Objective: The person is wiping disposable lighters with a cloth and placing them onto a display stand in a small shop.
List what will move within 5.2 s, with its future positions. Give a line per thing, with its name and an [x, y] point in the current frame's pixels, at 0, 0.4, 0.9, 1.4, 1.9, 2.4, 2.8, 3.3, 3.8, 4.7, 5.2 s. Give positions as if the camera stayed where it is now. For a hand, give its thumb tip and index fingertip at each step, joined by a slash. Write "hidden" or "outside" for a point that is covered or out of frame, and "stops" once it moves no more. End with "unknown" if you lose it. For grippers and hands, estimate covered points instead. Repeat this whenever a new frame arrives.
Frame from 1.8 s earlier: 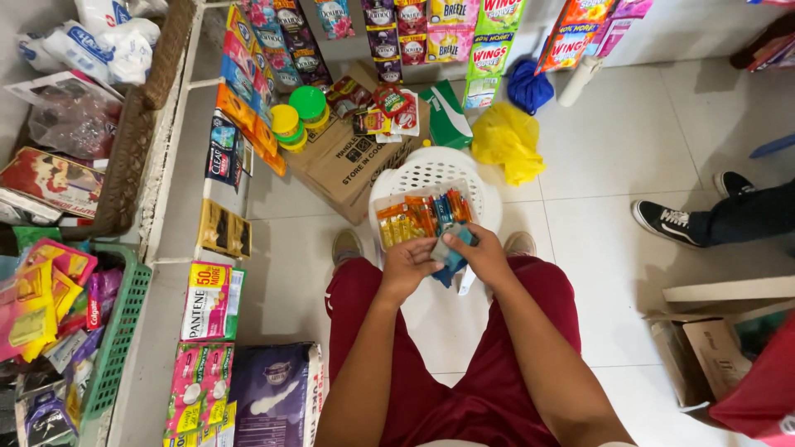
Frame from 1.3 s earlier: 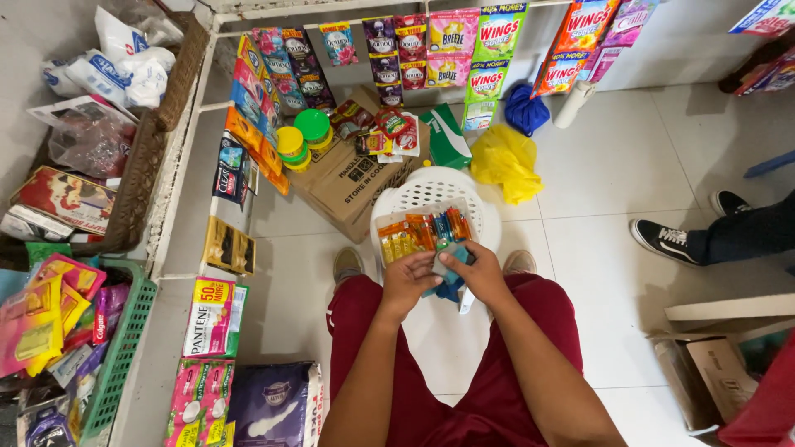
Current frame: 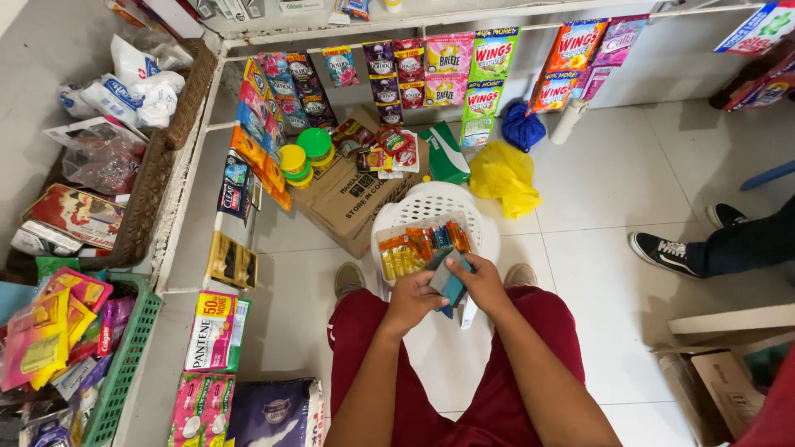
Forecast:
blue, teal and grey striped cloth: [448, 278] [448, 287] [446, 288] [448, 288] [446, 291] [444, 292] [439, 294] [442, 284] [444, 289] stops
left hand: [450, 306]/[443, 271] [442, 299]/[434, 263] [437, 293]/[433, 264] [443, 301]/[437, 264] [439, 298]/[432, 262] [441, 299]/[436, 264] [431, 295]/[423, 258] [442, 298]/[439, 263] [444, 289]/[429, 256] [436, 289]/[440, 260] [444, 289]/[455, 281]
right hand: [445, 258]/[453, 273] [440, 276]/[446, 277] [439, 281]/[447, 276] [441, 278]/[447, 273] [438, 280]/[446, 276] [438, 277]/[445, 275] [433, 278]/[438, 283] [437, 271]/[445, 275] [436, 272]/[444, 283] [442, 273]/[454, 270] [454, 258]/[454, 279]

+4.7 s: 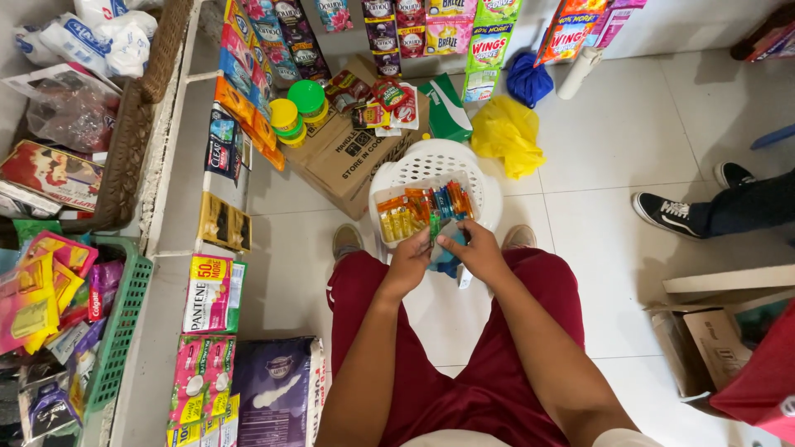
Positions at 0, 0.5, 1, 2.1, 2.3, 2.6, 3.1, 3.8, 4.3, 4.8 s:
blue, teal and grey striped cloth: [447, 248] [446, 251] [439, 260] [439, 258] [438, 258] [438, 263] [438, 256] stops
left hand: [432, 253]/[437, 224] [441, 253]/[452, 245] [428, 250]/[430, 222] [423, 237]/[426, 233] [435, 243]/[437, 239] [431, 239]/[434, 239] [436, 242]/[435, 242] [447, 254]/[437, 246] [441, 251]/[438, 246] [440, 251]/[435, 237]
right hand: [439, 237]/[452, 234] [452, 221]/[452, 244] [436, 238]/[441, 250] [438, 232]/[443, 239] [437, 232]/[443, 240] [438, 232]/[441, 247] stops

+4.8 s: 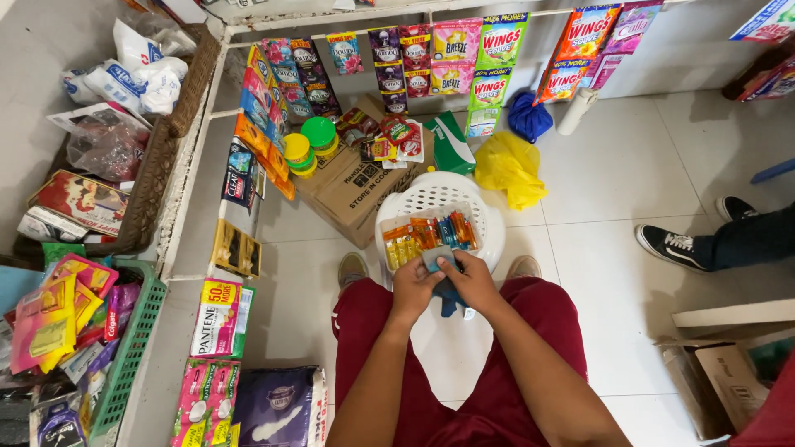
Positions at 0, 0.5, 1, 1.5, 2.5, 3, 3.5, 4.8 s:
left hand: [444, 274]/[439, 261] [447, 267]/[438, 263] [444, 272]/[435, 264] [423, 260]/[429, 266] [433, 260]/[438, 255] [434, 260]/[436, 263] [437, 263]/[434, 265] [450, 281]/[449, 258]
right hand: [437, 259]/[449, 274] [434, 263]/[447, 277] [441, 259]/[451, 277] [429, 270]/[445, 278] [436, 276]/[448, 270] [435, 267]/[449, 277] [438, 263]/[448, 272] [450, 254]/[453, 269]

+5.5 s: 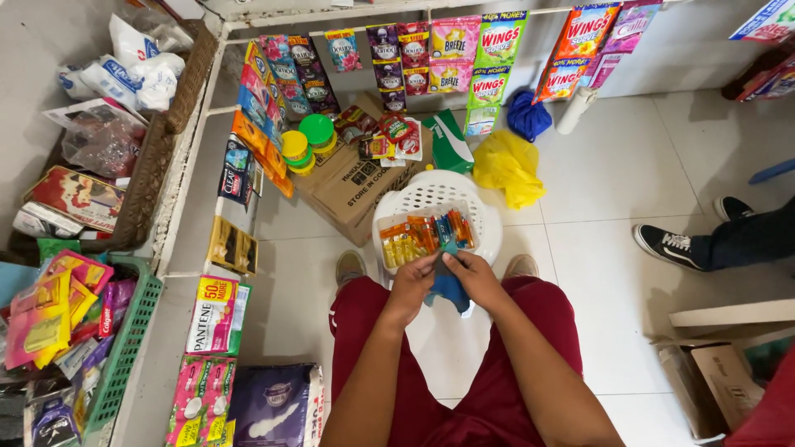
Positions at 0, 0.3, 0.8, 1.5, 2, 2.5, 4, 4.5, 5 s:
blue, teal and grey striped cloth: [446, 281] [443, 285] [440, 281] [437, 290] [429, 242] [417, 239] stops
green disposable lighter: [445, 251] [434, 248] [430, 250] [434, 258] [387, 273] [318, 278] outside outside outside
left hand: [442, 271]/[441, 251] [430, 268]/[427, 249] [427, 265]/[425, 248] [425, 277]/[430, 259] [383, 281]/[382, 262] [322, 291]/[313, 278] outside outside outside
right hand: [443, 257]/[443, 269] [431, 273]/[435, 271] [431, 281]/[435, 267] [427, 273]/[447, 286] [448, 226]/[458, 208] [378, 261]/[375, 249] outside outside outside

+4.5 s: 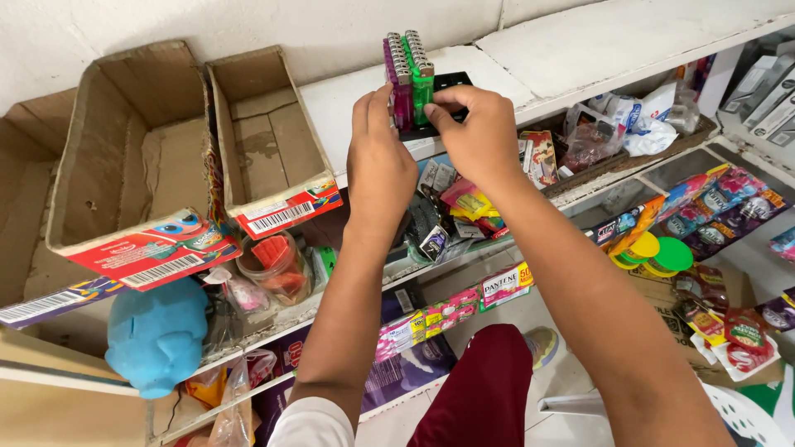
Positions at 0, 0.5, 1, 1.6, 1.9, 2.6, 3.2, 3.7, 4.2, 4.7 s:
orange disposable lighter: hidden hidden hidden hidden hidden hidden hidden outside [707, 422] outside
left hand: [387, 133]/[388, 83] [405, 144]/[397, 97] [607, 367]/[615, 345] outside outside outside outside/[682, 444] outside [680, 420]/[686, 406] outside/[695, 436]
right hand: [432, 111]/[429, 102] [444, 125]/[446, 108] [640, 403]/[640, 401] outside outside outside outside outside outside outside

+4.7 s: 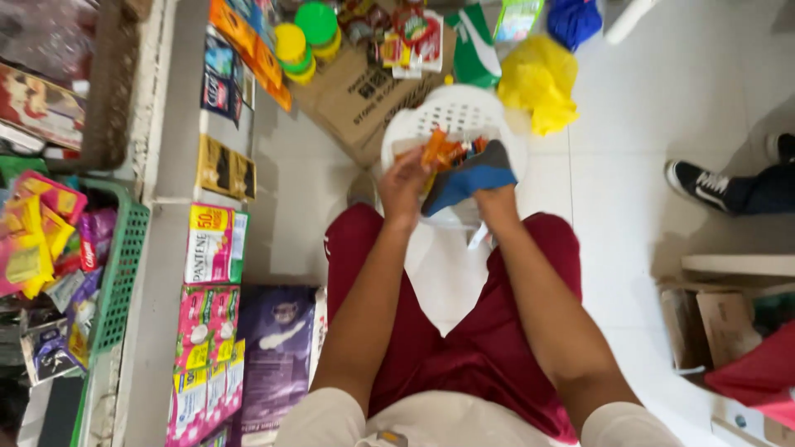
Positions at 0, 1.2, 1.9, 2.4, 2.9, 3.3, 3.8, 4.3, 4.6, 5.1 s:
blue, teal and grey striped cloth: [472, 179] [471, 187] [459, 186] [462, 192] [471, 178] [458, 185] [459, 189] [462, 190] [469, 183] [469, 183]
left hand: [427, 166]/[416, 150] [456, 192]/[450, 167] [447, 191]/[445, 164] [452, 194]/[448, 165] [458, 203]/[456, 175] [450, 185]/[442, 161] [454, 186]/[447, 161] [455, 190]/[449, 164] [460, 199]/[457, 172] [460, 202]/[457, 174]
right hand: [465, 179]/[465, 177] [453, 169]/[458, 180] [446, 174]/[457, 181] [452, 169]/[450, 181] [472, 158]/[473, 178] [444, 175]/[453, 183] [448, 171]/[452, 184] [450, 174]/[459, 188] [470, 155]/[472, 174] [472, 157]/[472, 173]

